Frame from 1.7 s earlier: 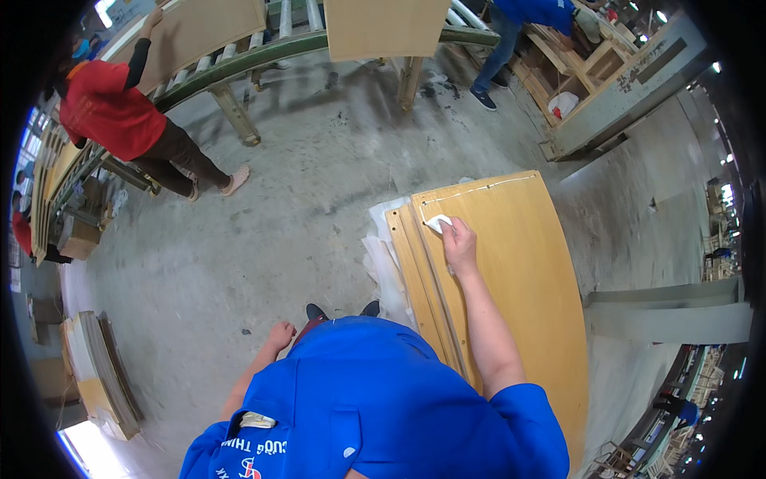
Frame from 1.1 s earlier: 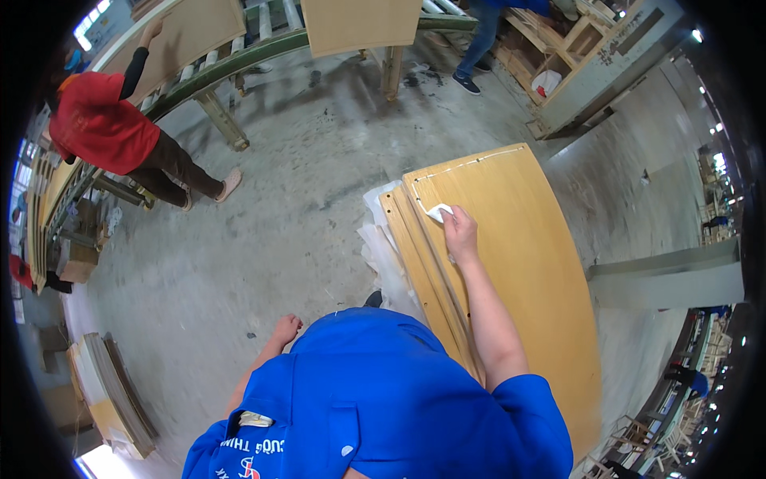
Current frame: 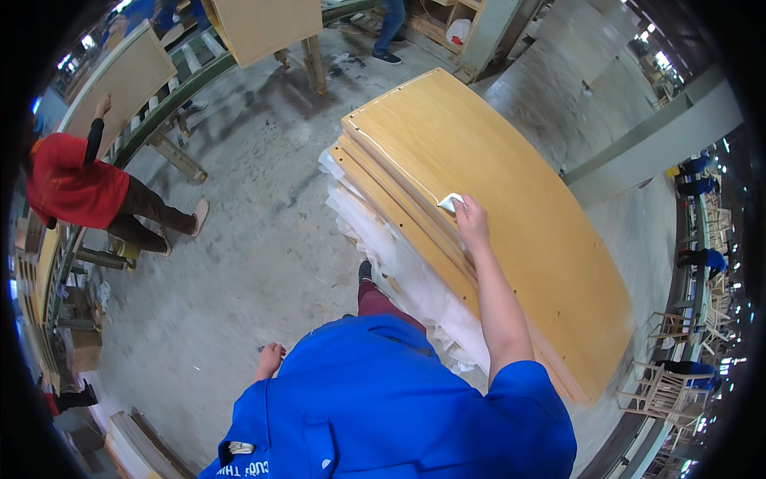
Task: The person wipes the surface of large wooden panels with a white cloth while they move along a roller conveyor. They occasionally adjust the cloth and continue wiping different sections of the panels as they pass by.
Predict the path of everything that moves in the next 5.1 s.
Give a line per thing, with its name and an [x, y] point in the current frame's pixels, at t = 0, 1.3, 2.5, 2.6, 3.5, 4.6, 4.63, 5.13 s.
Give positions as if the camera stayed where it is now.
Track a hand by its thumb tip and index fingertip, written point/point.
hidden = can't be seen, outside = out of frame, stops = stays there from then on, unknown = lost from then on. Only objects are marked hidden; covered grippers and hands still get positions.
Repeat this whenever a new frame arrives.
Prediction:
small white cloth-like glue pouch: [451, 204] [521, 291] [565, 357] [566, 357] [582, 390] [603, 397] [605, 395] [635, 347]
left hand: [280, 343]/[285, 349] [333, 327]/[332, 333] [389, 347]/[383, 352] [392, 350]/[385, 354] [420, 351]/[412, 355] [437, 352]/[428, 355] [436, 352]/[427, 355] [424, 353]/[415, 356]
right hand: [455, 200]/[456, 201] [524, 292]/[525, 291] [569, 358]/[569, 358] [569, 358]/[570, 358] [585, 390]/[586, 390] [607, 398]/[606, 394] [609, 396]/[608, 391] [638, 347]/[637, 342]

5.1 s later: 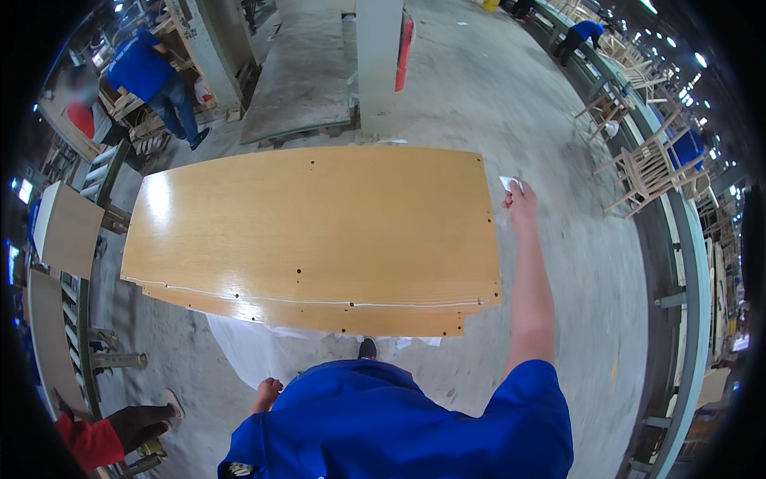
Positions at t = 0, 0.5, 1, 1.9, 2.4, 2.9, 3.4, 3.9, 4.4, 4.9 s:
small white cloth-like glue pouch: [510, 184] [487, 160] [488, 159] [498, 200] [498, 218] [502, 237] [506, 288] [511, 292] [396, 252] [333, 181]
left hand: [279, 379]/[281, 384] [278, 381]/[282, 387] [280, 380]/[284, 385] [278, 376]/[282, 383] [279, 378]/[282, 383] [280, 382]/[282, 386] [285, 379]/[287, 382] [285, 380]/[287, 385] [272, 413]/[278, 418] [266, 428]/[273, 431]
right hand: [512, 181]/[510, 176] [489, 153]/[493, 148] [488, 153]/[491, 154] [499, 194]/[503, 194] [501, 213]/[504, 213] [506, 231]/[508, 230] [510, 286]/[512, 283] [512, 290]/[516, 283] [405, 251]/[395, 252] [334, 173]/[336, 170]

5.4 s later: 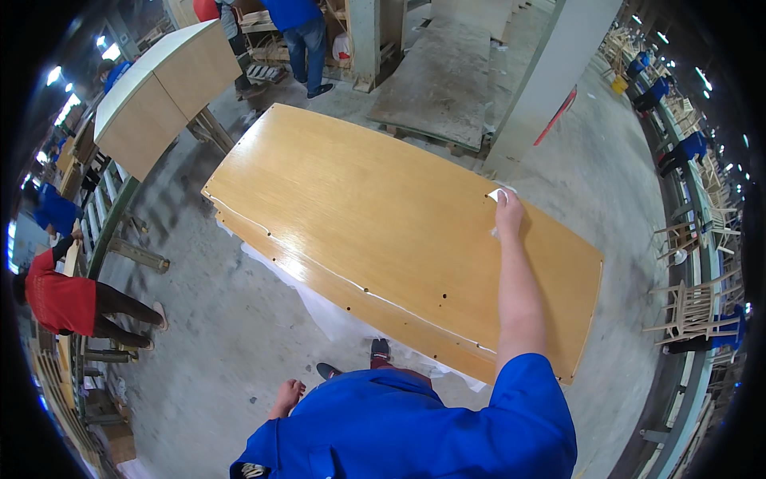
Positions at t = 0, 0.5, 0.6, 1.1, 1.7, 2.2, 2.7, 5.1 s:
small white cloth-like glue pouch: [497, 195] [492, 195] [492, 195] [486, 225] [461, 283] [457, 292] [451, 309] [106, 375]
right hand: [501, 189]/[503, 184] [496, 188]/[497, 187] [496, 189]/[497, 187] [489, 221]/[491, 218] [464, 280]/[465, 276] [459, 288]/[460, 284] [452, 309]/[454, 305] [101, 372]/[104, 376]

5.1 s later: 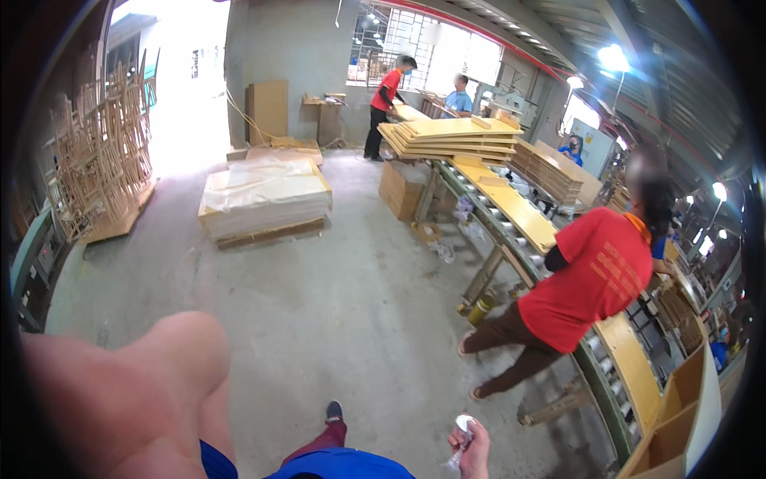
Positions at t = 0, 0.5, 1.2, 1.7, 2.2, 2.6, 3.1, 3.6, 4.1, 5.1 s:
small white cloth-like glue pouch: [463, 426] [460, 312] [457, 230] [479, 212] [498, 202] [516, 194] [523, 184] [518, 185] [514, 188] [526, 202]
right hand: [473, 418]/[464, 413] [465, 315]/[458, 306] [458, 236]/[456, 236] [478, 213]/[477, 211] [493, 201]/[494, 200] [514, 195]/[513, 193] [522, 180]/[523, 181] [517, 185]/[515, 186] [510, 187]/[510, 188] [525, 202]/[526, 204]

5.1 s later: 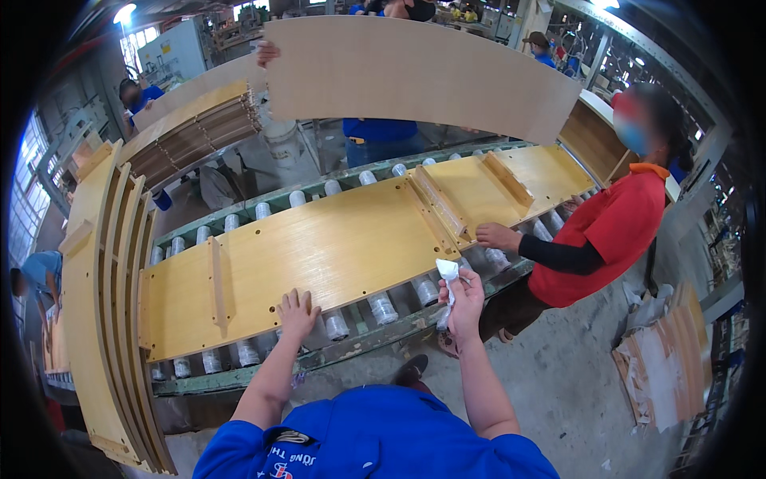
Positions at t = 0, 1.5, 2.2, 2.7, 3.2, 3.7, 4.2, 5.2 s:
small white cloth-like glue pouch: [449, 272] [438, 214] [408, 188] [404, 192] [414, 207] [435, 231] [448, 251] [419, 195]
left hand: [319, 308]/[306, 291] [374, 269]/[363, 252] stops
right hand: [456, 277]/[456, 274] [442, 213]/[439, 208] [411, 187]/[411, 186] [405, 192]/[406, 193] [417, 209]/[418, 209] [438, 233]/[438, 232] [451, 253]/[451, 252] [418, 194]/[419, 192]

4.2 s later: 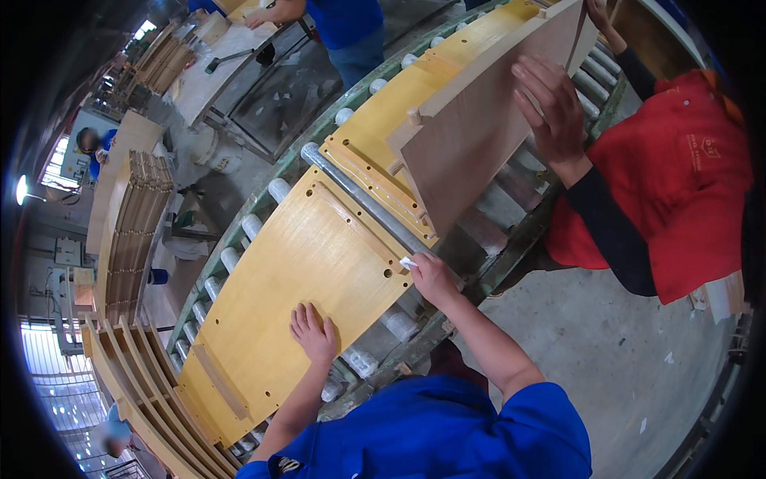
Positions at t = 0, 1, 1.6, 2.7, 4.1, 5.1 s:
small white cloth-like glue pouch: [408, 263] [341, 190] [326, 167] [343, 178] [382, 214] [426, 260]
right hand: [413, 265]/[413, 262] [338, 192]/[340, 183] [323, 164]/[327, 162] [341, 174]/[347, 174] [380, 213]/[386, 213] [428, 258]/[430, 254]

